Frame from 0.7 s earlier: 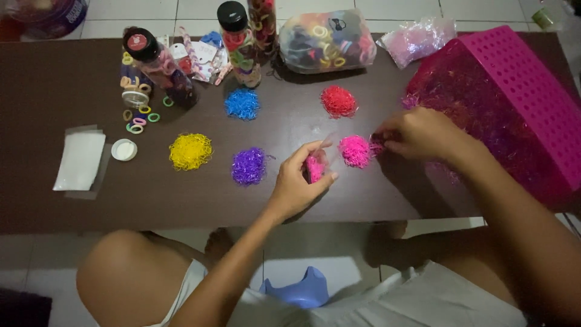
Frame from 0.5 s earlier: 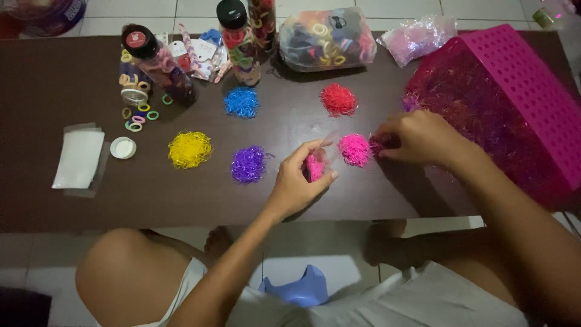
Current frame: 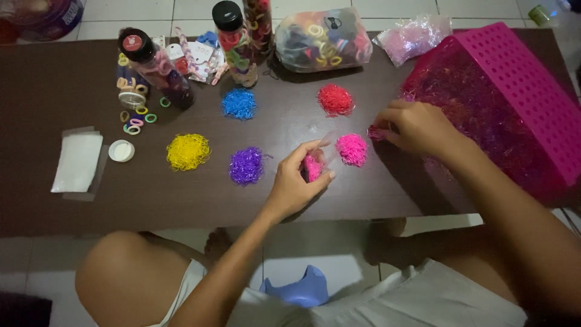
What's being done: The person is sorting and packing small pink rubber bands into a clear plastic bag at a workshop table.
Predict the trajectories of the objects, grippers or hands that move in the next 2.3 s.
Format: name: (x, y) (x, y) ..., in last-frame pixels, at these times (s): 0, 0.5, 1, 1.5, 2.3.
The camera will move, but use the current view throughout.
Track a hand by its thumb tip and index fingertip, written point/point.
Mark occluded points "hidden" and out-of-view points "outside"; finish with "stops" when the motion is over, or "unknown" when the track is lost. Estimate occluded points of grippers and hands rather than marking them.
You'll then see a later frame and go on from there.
right hand: (383, 136)/(380, 125) (378, 144)/(379, 132) (380, 138)/(382, 135) (379, 138)/(380, 133) (382, 145)/(381, 140)

